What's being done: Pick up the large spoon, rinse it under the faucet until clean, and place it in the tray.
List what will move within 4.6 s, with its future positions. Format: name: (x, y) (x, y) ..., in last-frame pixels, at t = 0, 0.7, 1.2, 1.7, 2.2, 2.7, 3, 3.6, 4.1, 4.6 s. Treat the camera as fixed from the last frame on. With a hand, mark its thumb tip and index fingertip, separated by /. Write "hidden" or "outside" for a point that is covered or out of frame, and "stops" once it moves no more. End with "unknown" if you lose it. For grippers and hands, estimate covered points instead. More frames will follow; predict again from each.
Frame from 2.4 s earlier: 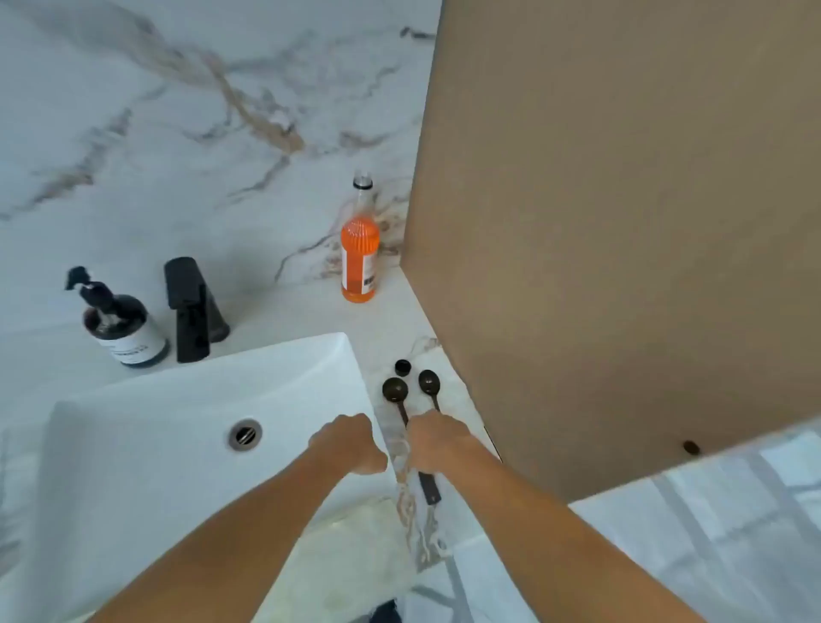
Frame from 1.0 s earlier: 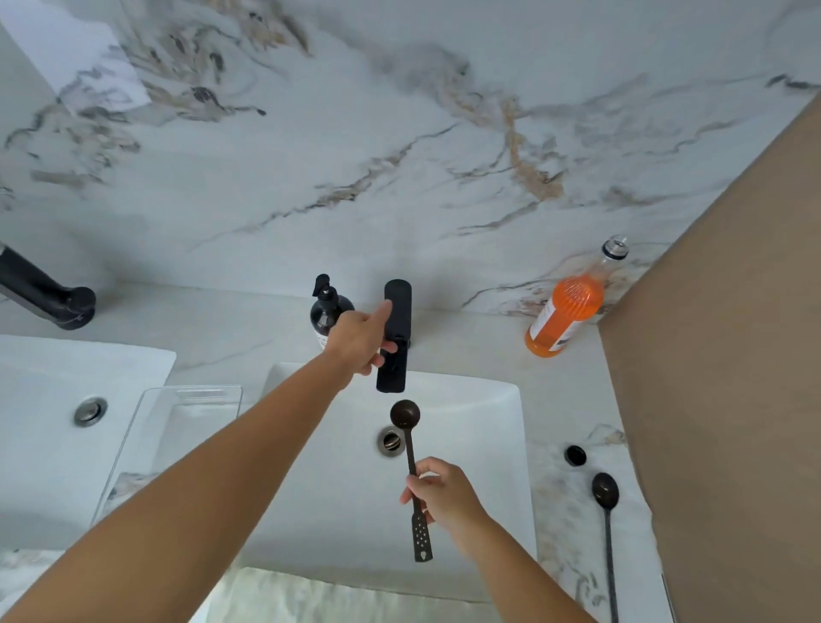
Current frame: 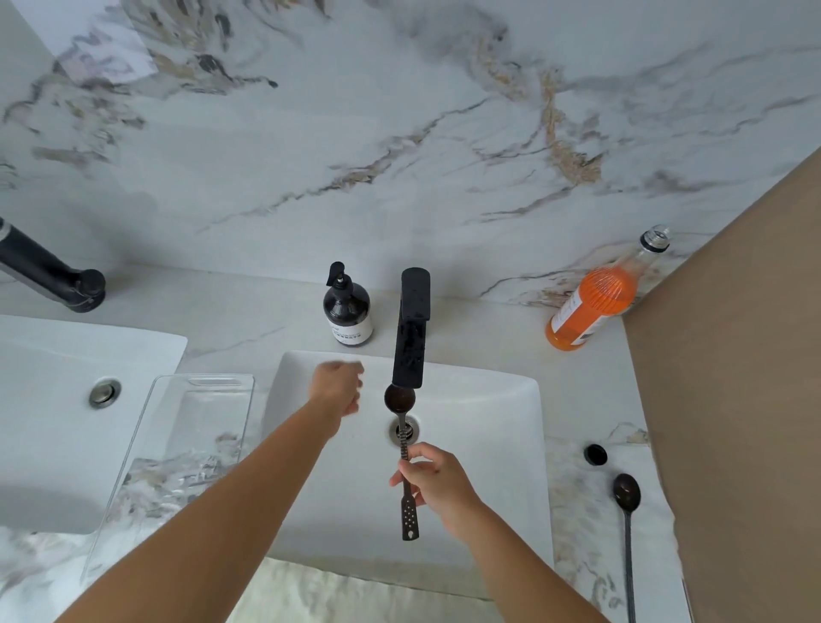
large dark spoon with perforated handle: (405, 460) (393, 455) (381, 456) (379, 462) (384, 457) stops
left hand: (356, 369)/(364, 376) (406, 394)/(416, 408) (404, 400)/(410, 433) (396, 405)/(400, 431) (403, 403)/(403, 428) (394, 405)/(396, 430) (394, 407)/(397, 433) (396, 403)/(399, 430) (397, 404)/(402, 434) (398, 393)/(405, 429)
right hand: (401, 464)/(398, 467) (432, 434)/(428, 436) (415, 399)/(407, 403) (409, 408)/(399, 402) (419, 402)/(410, 384) (443, 287)/(429, 317) (424, 314)/(415, 331) (427, 321)/(418, 328) (444, 367)/(441, 370) (401, 401)/(400, 404)

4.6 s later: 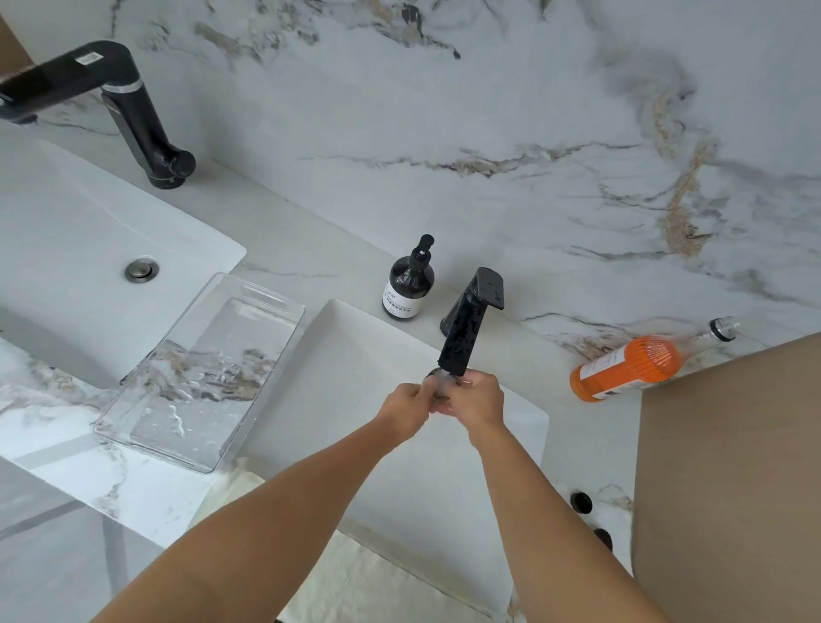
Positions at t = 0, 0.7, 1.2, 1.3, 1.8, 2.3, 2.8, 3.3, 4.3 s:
large dark spoon with perforated handle: (400, 426) (423, 416) (419, 459) (414, 458) (416, 383) (421, 341) (374, 341) (310, 369) (217, 330)
left hand: (431, 375)/(427, 409) (448, 379)/(455, 375) (435, 407)/(444, 404) (431, 407)/(440, 404) (428, 369)/(458, 339) (425, 327)/(439, 315) (385, 321)/(394, 309) (316, 364)/(316, 364) (249, 302)/(248, 300)
right hand: (434, 382)/(433, 384) (494, 333)/(483, 286) (500, 382)/(504, 358) (440, 429)/(430, 427) (406, 391)/(389, 387) (394, 361)/(393, 359) (363, 367)/(358, 371) (303, 375)/(300, 383) (208, 367)/(213, 372)

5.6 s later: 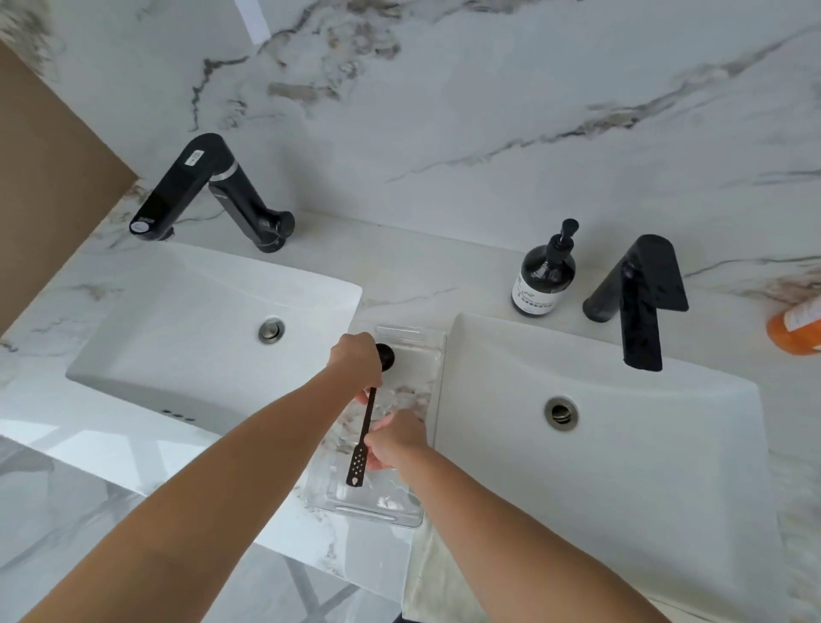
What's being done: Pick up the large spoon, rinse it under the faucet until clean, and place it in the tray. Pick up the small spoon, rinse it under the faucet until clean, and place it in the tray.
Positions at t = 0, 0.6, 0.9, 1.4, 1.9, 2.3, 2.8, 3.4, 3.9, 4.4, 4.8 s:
small dark spoon with round-tipped handle: outside outside outside outside outside outside outside (611, 477) (596, 453) (608, 457) (612, 458)
left hand: (374, 378)/(370, 373) (364, 388)/(364, 375) (370, 376)/(368, 379) (588, 444)/(571, 437) outside outside outside (605, 446)/(607, 441) (599, 427)/(601, 421) (607, 431)/(610, 429) (614, 432)/(613, 429)
right hand: (372, 442)/(371, 436) (365, 450)/(371, 441) (374, 435)/(372, 430) (687, 525)/(657, 519) outside outside outside (606, 524)/(602, 514) (684, 300)/(681, 309) (670, 281)/(667, 290) (684, 355)/(672, 363)

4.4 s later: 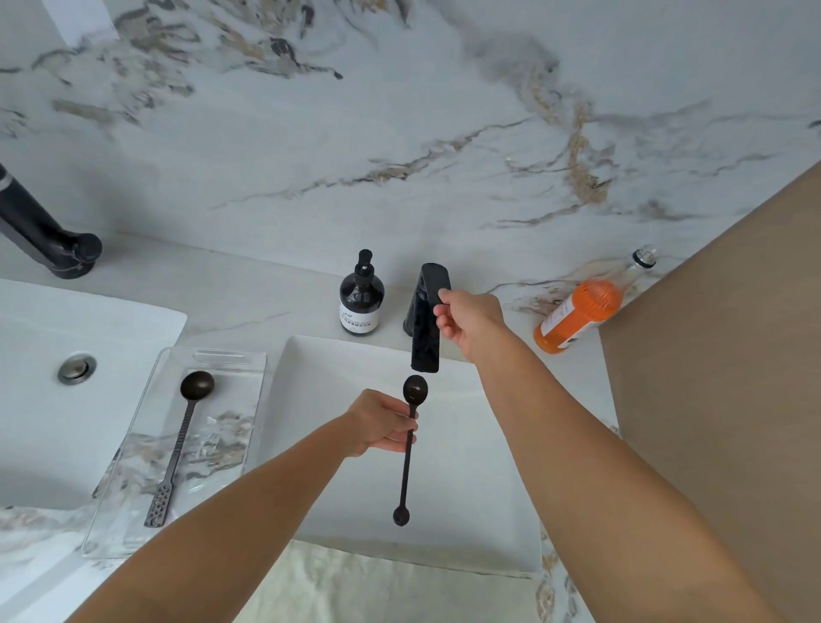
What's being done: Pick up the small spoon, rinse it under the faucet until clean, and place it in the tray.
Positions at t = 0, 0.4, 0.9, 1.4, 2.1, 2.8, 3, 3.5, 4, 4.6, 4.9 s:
small dark spoon with round-tipped handle: (408, 451) (411, 451) (412, 444) (402, 439) (416, 440) (412, 417) (416, 450) (416, 448) (417, 451) (422, 466) (425, 467)
left hand: (408, 429)/(413, 426) (413, 428)/(415, 426) (414, 423)/(424, 422) (418, 404)/(423, 413) (425, 379)/(433, 381) (411, 416)/(415, 416) (409, 451)/(409, 456) (418, 419)/(426, 420) (417, 421)/(425, 419) (420, 426)/(427, 424) (422, 431)/(432, 428)
right hand: (440, 299)/(439, 306) (462, 358)/(455, 365) (417, 397)/(417, 396) (425, 379)/(421, 389) (409, 446)/(401, 450) (410, 435)/(401, 440) (419, 468)/(409, 475) (466, 299)/(446, 275) (459, 345)/(435, 319) (418, 508)/(409, 505) (420, 509)/(416, 505)

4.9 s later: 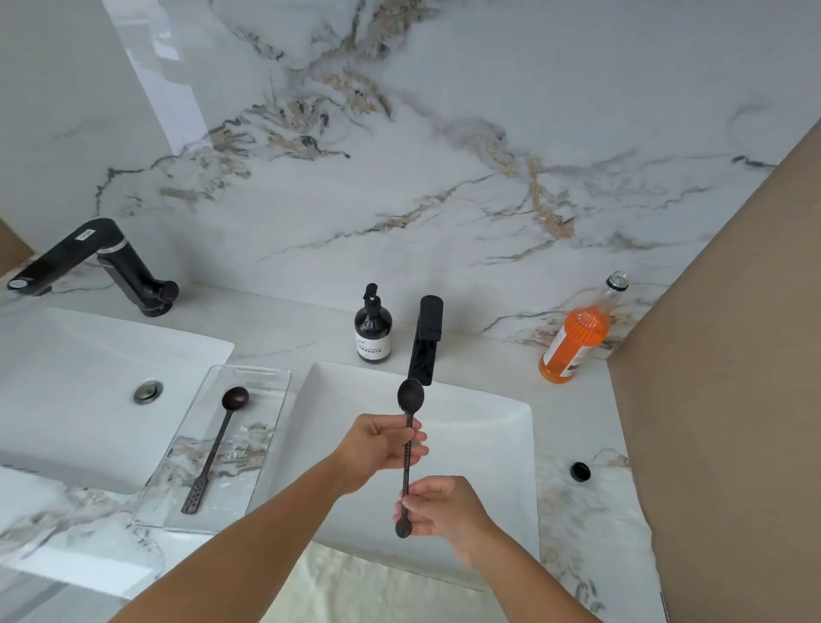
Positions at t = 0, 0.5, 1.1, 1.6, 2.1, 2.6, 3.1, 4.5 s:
small dark spoon with round-tipped handle: (407, 457) (436, 405) (430, 405) (368, 427) (347, 418) (249, 402) (246, 440) (239, 449)
left hand: (412, 434)/(421, 431) (443, 392)/(455, 386) (434, 393)/(442, 386) (371, 413)/(371, 413) (340, 412)/(338, 419) (258, 381)/(255, 377) (258, 420)/(248, 422) (246, 433)/(233, 431)
right hand: (407, 503)/(406, 504) (436, 445)/(427, 445) (415, 434)/(410, 436) (360, 455)/(356, 455) (335, 438)/(317, 432) (239, 429)/(245, 431) (254, 453)/(244, 443) (236, 444)/(243, 434)

